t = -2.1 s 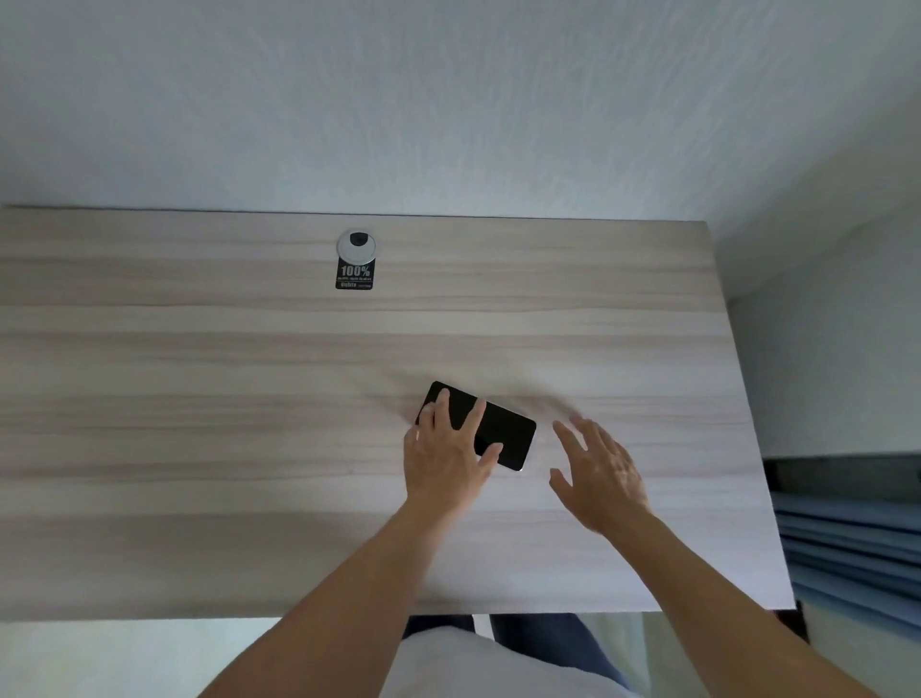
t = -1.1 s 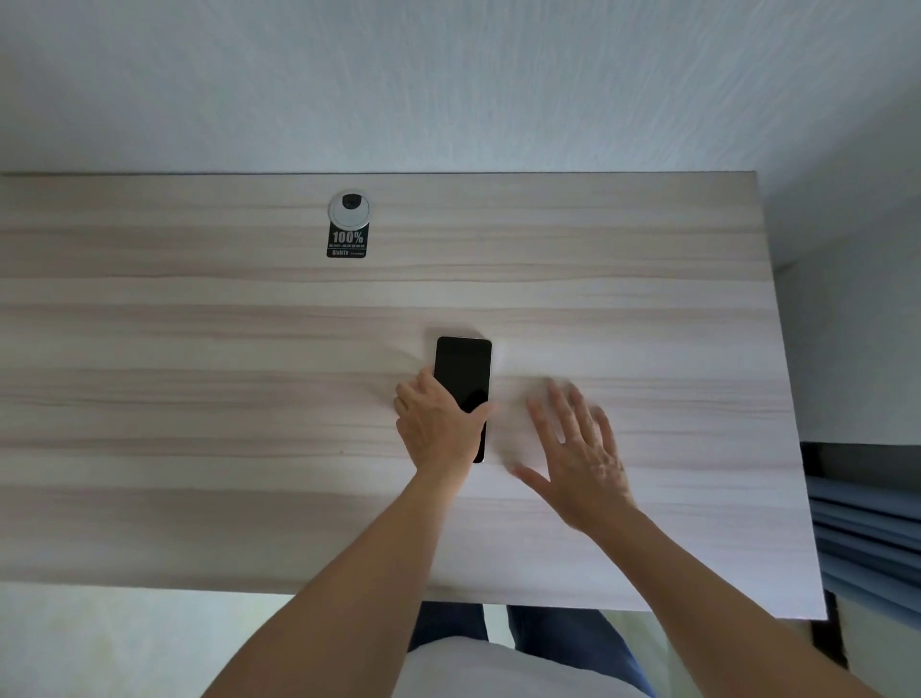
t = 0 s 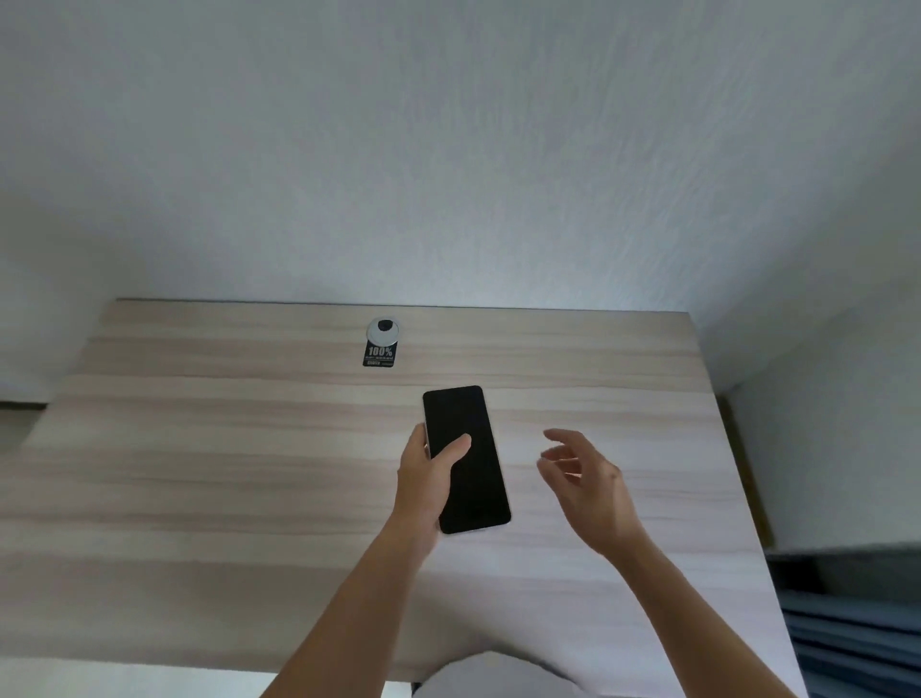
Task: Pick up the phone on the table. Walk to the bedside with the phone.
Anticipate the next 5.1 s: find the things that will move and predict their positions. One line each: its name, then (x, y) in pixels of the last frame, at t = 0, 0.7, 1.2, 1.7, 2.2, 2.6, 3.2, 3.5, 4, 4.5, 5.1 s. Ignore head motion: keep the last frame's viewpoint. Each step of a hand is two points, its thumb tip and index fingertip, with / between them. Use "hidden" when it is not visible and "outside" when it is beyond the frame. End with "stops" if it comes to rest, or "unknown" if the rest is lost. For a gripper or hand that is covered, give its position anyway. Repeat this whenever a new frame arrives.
black smartphone: (468, 459) (445, 485) (397, 523) outside outside outside outside outside outside outside hidden
left hand: (472, 441)/(460, 429) (455, 460)/(448, 447) (401, 491)/(397, 477) (327, 661)/(312, 651) outside outside outside outside outside outside unknown
right hand: (543, 464)/(545, 439) (472, 507)/(468, 509) (430, 543)/(421, 544) (385, 697)/outside outside outside outside outside outside outside unknown

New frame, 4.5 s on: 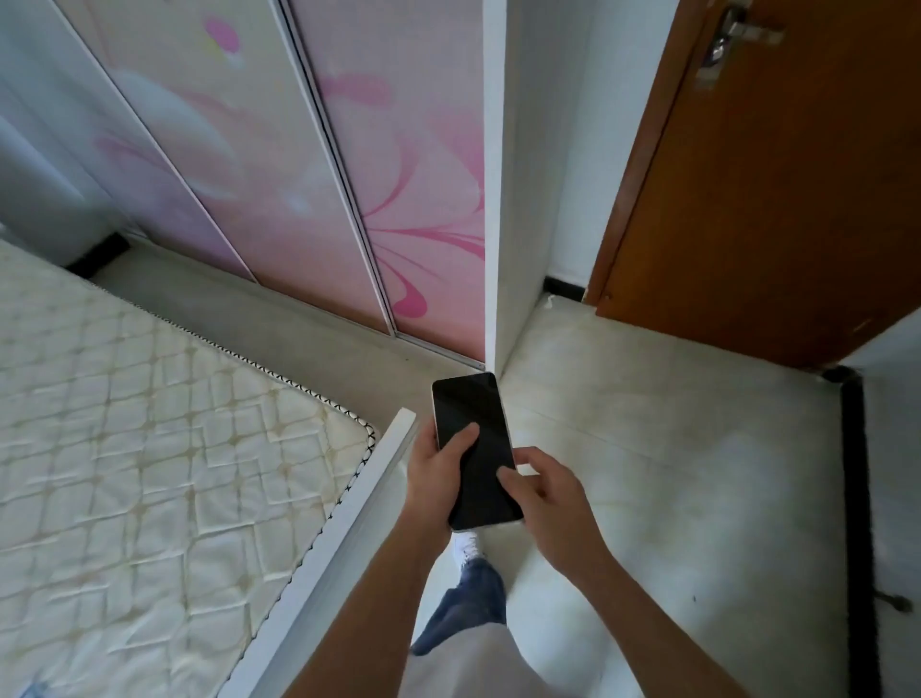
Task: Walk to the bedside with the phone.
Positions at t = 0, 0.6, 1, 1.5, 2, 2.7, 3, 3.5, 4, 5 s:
black smartphone: (476, 450) (390, 292) (350, 248) (318, 195) (254, 190) (113, 168) (84, 162) (31, 116) (10, 115) outside
left hand: (475, 430)/(469, 421) (386, 272)/(382, 268) (342, 233)/(338, 230) (308, 179)/(303, 181) (243, 178)/(239, 180) (99, 153)/(93, 152) (68, 148)/(65, 150) (17, 103)/(14, 108) outside outside
right hand: (500, 471)/(498, 471) (404, 291)/(403, 296) (366, 246)/(363, 247) (331, 185)/(327, 189) (267, 180)/(262, 176) (124, 157)/(118, 156) (95, 150)/(91, 152) (37, 103)/(40, 104) (14, 104)/(15, 108) outside

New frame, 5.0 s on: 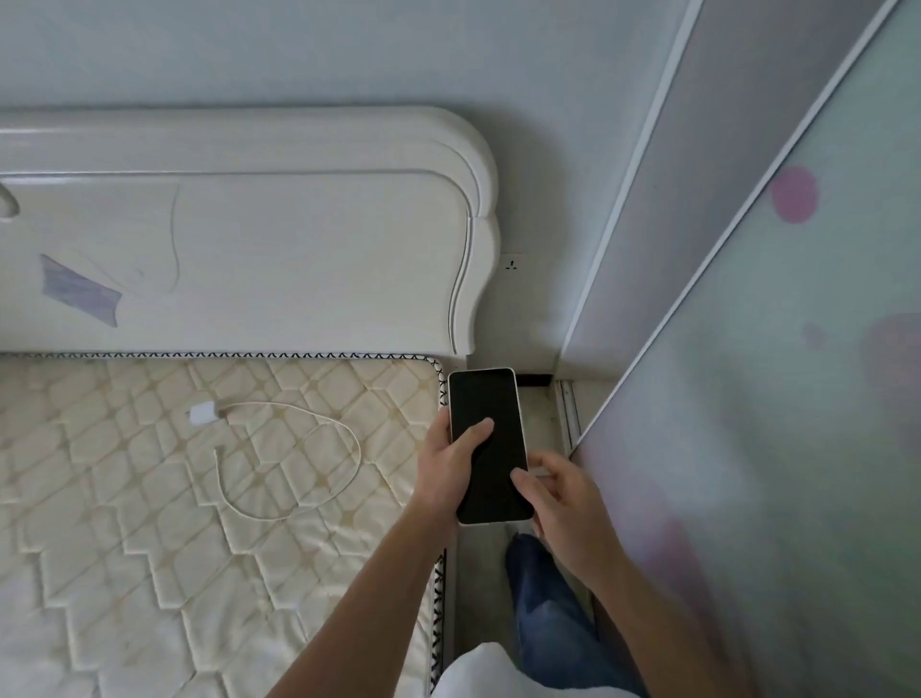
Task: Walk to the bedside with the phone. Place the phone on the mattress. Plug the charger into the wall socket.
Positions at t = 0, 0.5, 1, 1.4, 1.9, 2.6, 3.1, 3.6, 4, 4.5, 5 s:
black smartphone: (489, 445) (454, 275) (362, 292) (303, 362) (303, 429) (307, 445) (294, 446) stops
white charger plug: (203, 413) (203, 413) (203, 413) (203, 413) (203, 413) (203, 413) (203, 413) (203, 413) (198, 418) (244, 416) (340, 366)
white charging cable: (353, 474) (353, 474) (353, 474) (353, 474) (353, 474) (353, 474) (353, 474) (353, 474) (353, 474) (376, 436) (366, 471)
left hand: (488, 428)/(483, 416) (451, 283)/(448, 279) (363, 306)/(354, 303) (313, 373)/(303, 376) (307, 433)/(301, 441) (310, 448)/(306, 461) (279, 457)/(259, 453) (292, 468)/(253, 451) (294, 470)/(254, 452) (292, 471)/(255, 453) (331, 416)/(314, 391)
right hand: (513, 471)/(507, 469) (475, 299)/(474, 312) (389, 306)/(398, 317) (335, 367)/(348, 373) (332, 416)/(342, 425) (361, 431)/(348, 411) (315, 413)/(315, 406) (221, 424)/(203, 410) (199, 426)/(198, 408) (249, 429)/(244, 417) (335, 382)/(344, 375)

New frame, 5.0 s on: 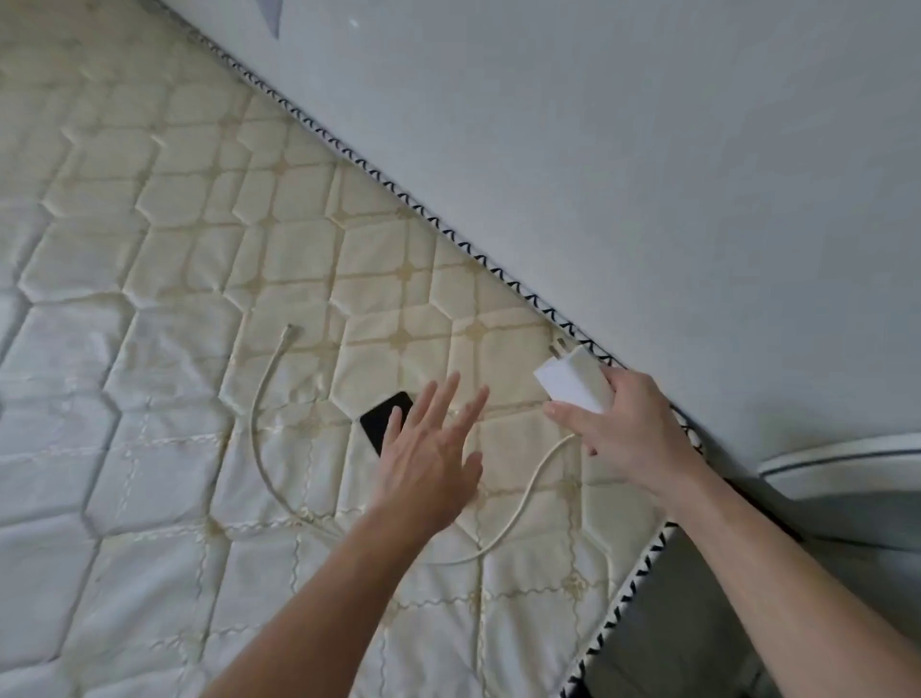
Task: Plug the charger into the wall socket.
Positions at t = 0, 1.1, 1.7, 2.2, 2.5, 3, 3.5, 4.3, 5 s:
white charger plug: (574, 381) outside outside outside outside outside outside outside hidden
white charging cable: (468, 557) (767, 588) (737, 541) (741, 543) (740, 547) (738, 550) (742, 546) (577, 490) (577, 490)
left hand: (482, 448)/(484, 378) outside outside outside outside outside outside outside unknown
right hand: (543, 411)/(571, 410) outside outside outside outside outside outside outside unknown

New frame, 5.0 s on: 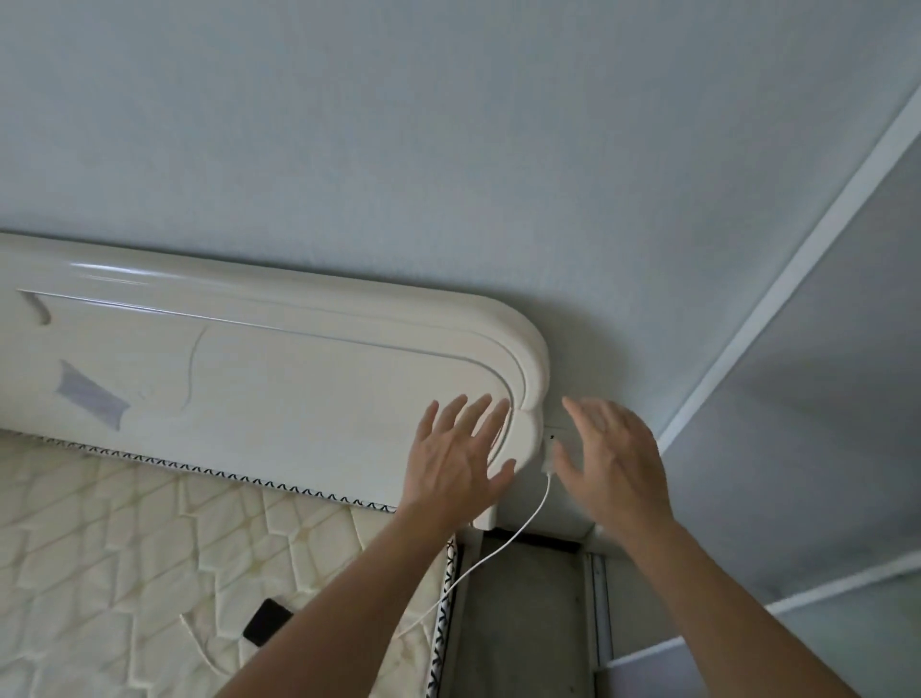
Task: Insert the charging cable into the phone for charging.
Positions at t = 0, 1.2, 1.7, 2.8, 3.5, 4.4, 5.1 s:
black smartphone: (269, 625) (269, 625) (269, 625) (269, 625) (269, 625) (269, 597) (269, 589)
white charging cable: (463, 577) (463, 577) (463, 577) outside outside outside outside
left hand: (510, 462)/(501, 403) outside outside outside (305, 659)/(284, 623) (288, 600)/(270, 569) (288, 592)/(269, 561)
right hand: (559, 442)/(572, 403) (179, 629)/(170, 591) (242, 652)/(232, 630) (194, 647)/(206, 647) (326, 661)/(332, 665) (313, 636)/(320, 640) (306, 621)/(313, 626)

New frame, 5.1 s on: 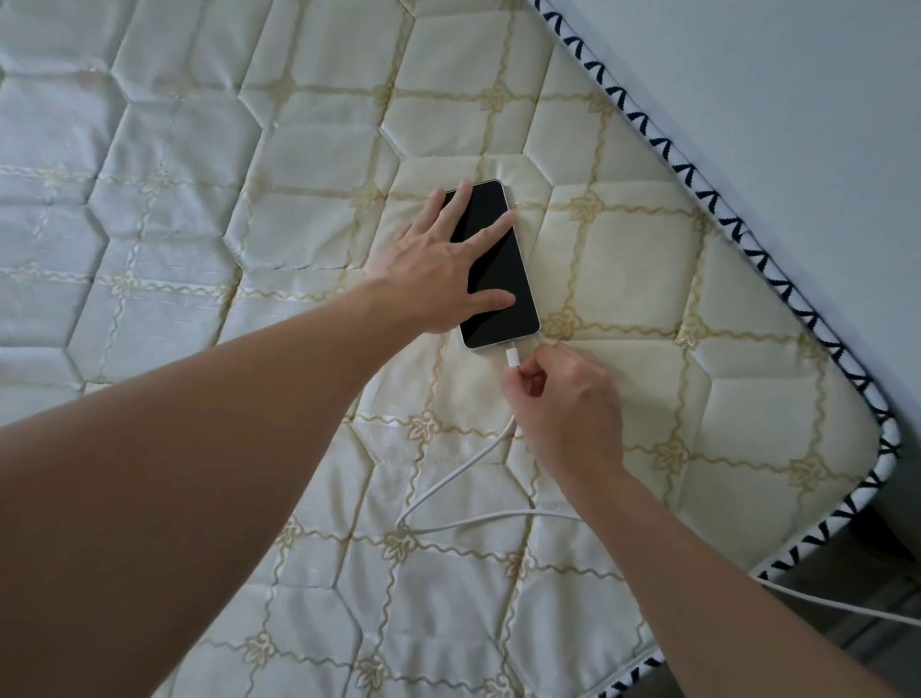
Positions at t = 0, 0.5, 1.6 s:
right hand: (518, 372)/(526, 393) (510, 371)/(521, 393) (511, 365)/(521, 371)

